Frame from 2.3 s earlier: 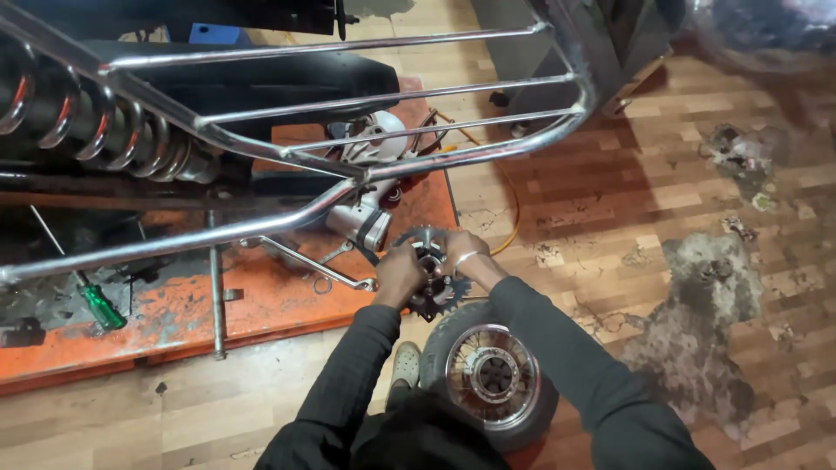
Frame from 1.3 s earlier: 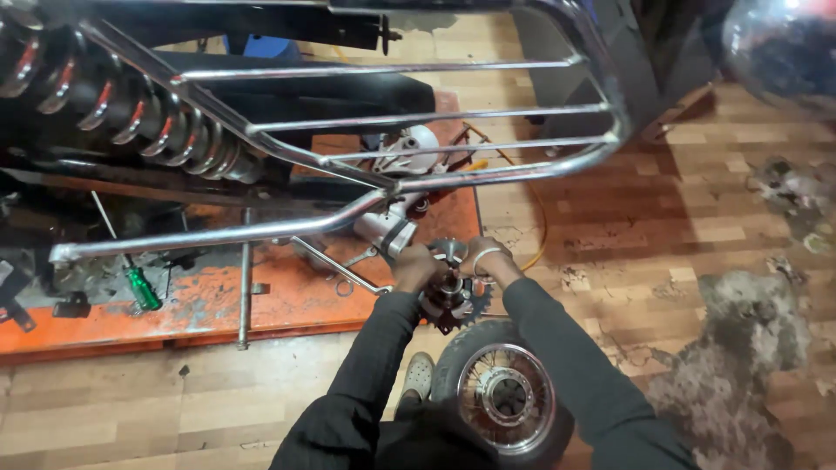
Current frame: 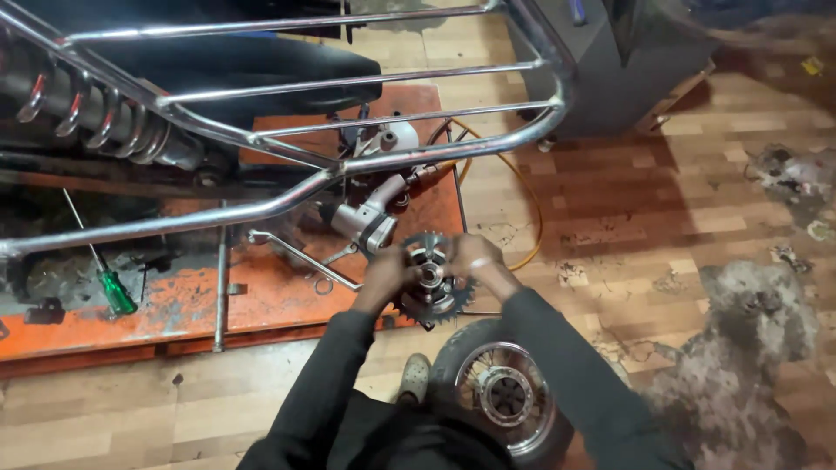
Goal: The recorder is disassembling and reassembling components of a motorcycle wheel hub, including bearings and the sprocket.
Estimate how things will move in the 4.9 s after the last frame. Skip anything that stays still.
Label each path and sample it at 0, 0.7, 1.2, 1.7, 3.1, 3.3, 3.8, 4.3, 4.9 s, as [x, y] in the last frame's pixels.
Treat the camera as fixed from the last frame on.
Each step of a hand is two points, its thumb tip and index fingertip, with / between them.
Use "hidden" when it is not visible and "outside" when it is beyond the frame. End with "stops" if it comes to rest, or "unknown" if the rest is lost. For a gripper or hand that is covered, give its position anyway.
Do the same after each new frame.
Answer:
rear sprocket with hub carrier: [430, 277] [414, 304] [414, 304] [414, 304] [414, 304] [414, 304] [414, 304] [407, 297] [417, 306]
metal bearing sleeve: hidden hidden hidden [323, 405] [264, 369] [243, 393] [282, 367] [426, 430] [428, 367]
left hand: [419, 274]/[410, 267] [368, 460]/[390, 418] outside [327, 405]/[332, 400] [255, 388]/[254, 362] [207, 418]/[197, 396] [265, 388]/[283, 415] [412, 312]/[398, 273] [424, 324]/[400, 277]
right hand: [440, 269]/[451, 256] [366, 416]/[387, 382] outside [381, 403]/[396, 373] [277, 378]/[273, 361] [274, 359]/[269, 357] [279, 379]/[277, 364] [435, 430]/[425, 421] [435, 377]/[428, 366]

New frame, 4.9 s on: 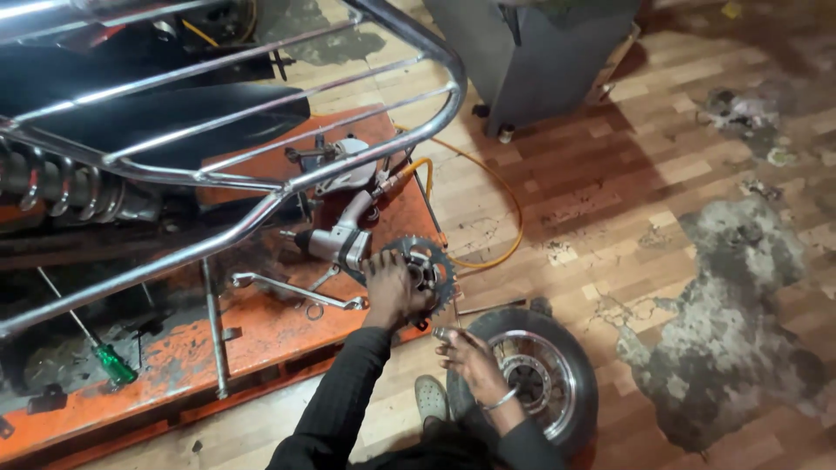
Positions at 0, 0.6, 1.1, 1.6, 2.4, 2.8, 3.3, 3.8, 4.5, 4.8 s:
rear sprocket with hub carrier: [415, 274] [375, 319] [279, 400] [261, 415] [266, 411] [364, 369] [348, 354] [278, 397] [183, 328] [187, 337]
metal bearing sleeve: [441, 334] [451, 317] [266, 420] [251, 423] hidden hidden hidden hidden hidden hidden
short metal axle spacer: [231, 333] [231, 333] [231, 333] [231, 333] [231, 333] [231, 333] [301, 348] [307, 375] hidden hidden
left hand: [427, 292]/[393, 254] [355, 333]/[368, 320] [284, 398]/[305, 368] [253, 410]/[289, 380] [287, 385]/[299, 372] [289, 342]/[273, 345] [306, 355]/[292, 342] [317, 393]/[302, 375] [205, 467]/[213, 458] [192, 419]/[205, 414]
right hand: [450, 340]/[441, 334] [469, 327]/[457, 307] [293, 429]/[276, 405] [268, 443]/[256, 421] [334, 420]/[315, 378] [428, 354]/[415, 346] [417, 348]/[404, 336] [362, 380]/[349, 348] [261, 299]/[249, 298] [267, 326]/[276, 323]

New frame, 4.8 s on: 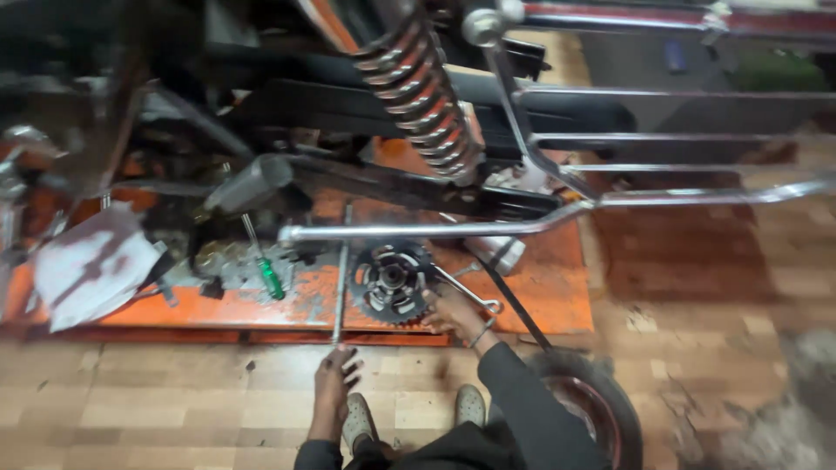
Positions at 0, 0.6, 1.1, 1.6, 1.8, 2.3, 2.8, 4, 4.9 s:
dirty grey rag: [641, 371] [641, 371] [641, 371] [641, 371] [641, 371] [641, 371] [641, 371] [488, 427] [493, 420]
left hand: [342, 348]/[346, 347] [418, 375]/[416, 347] [560, 408]/[565, 399] [603, 388]/[602, 391] [668, 407]/[669, 416] [677, 455]/[673, 450] [692, 444]/[687, 443] outside outside
right hand: [426, 295]/[426, 295] [466, 343]/[448, 341] [533, 425]/[565, 389] outside outside [739, 386]/[727, 370] unknown

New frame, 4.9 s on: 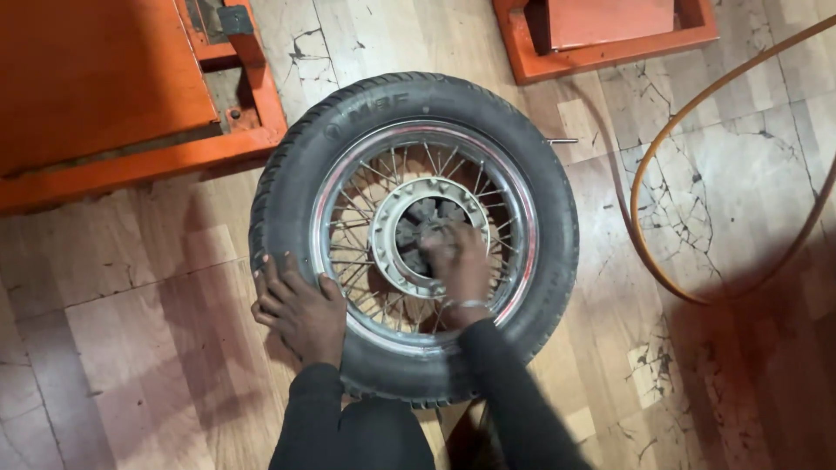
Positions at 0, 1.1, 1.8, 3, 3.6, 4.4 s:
dirty grey rag: [439, 243] [410, 233] [427, 187] [409, 287] [420, 240] [405, 225]
right hand: [434, 243]/[451, 224] [441, 242]/[423, 236] [455, 185]/[453, 169] [421, 258]/[430, 256] [433, 248]/[434, 231] [439, 239]/[431, 225]

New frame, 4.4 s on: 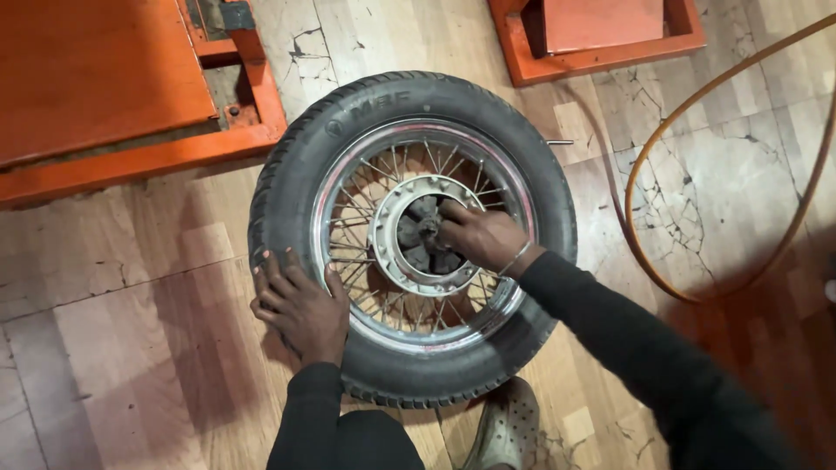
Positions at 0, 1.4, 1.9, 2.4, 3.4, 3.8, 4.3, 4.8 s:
dirty grey rag: [432, 230] [440, 234] [437, 236] [466, 252] [442, 222] [433, 225] [430, 228] [459, 256]
right hand: [452, 239]/[443, 225] [442, 246]/[441, 223] [444, 246]/[449, 230] [480, 234]/[461, 230] [453, 233]/[446, 222] [452, 231]/[436, 222] [449, 231]/[439, 223] [458, 224]/[464, 216]

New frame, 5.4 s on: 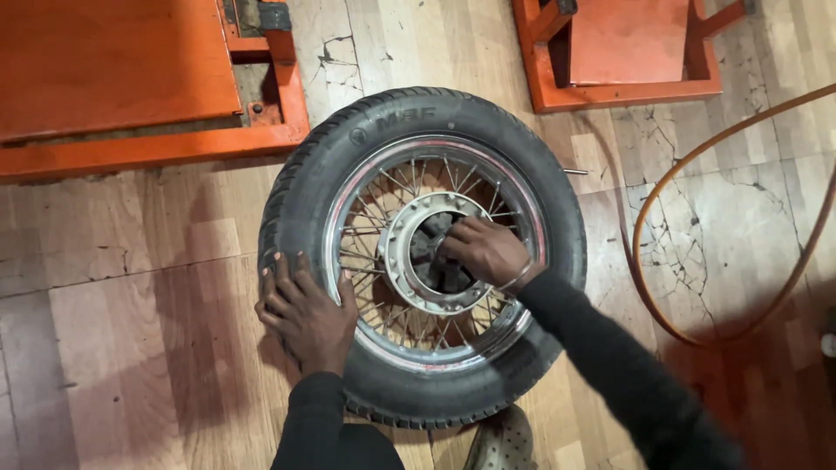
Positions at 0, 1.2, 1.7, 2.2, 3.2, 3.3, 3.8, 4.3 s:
dirty grey rag: [441, 253] [445, 255] [457, 263] [466, 258] hidden hidden [486, 254] [493, 251]
right hand: [460, 257]/[450, 246] [456, 252]/[455, 238] [451, 260]/[454, 248] [472, 247]/[474, 234] [469, 260]/[444, 231] [459, 266]/[448, 233] [494, 236]/[487, 226] [487, 257]/[486, 235]

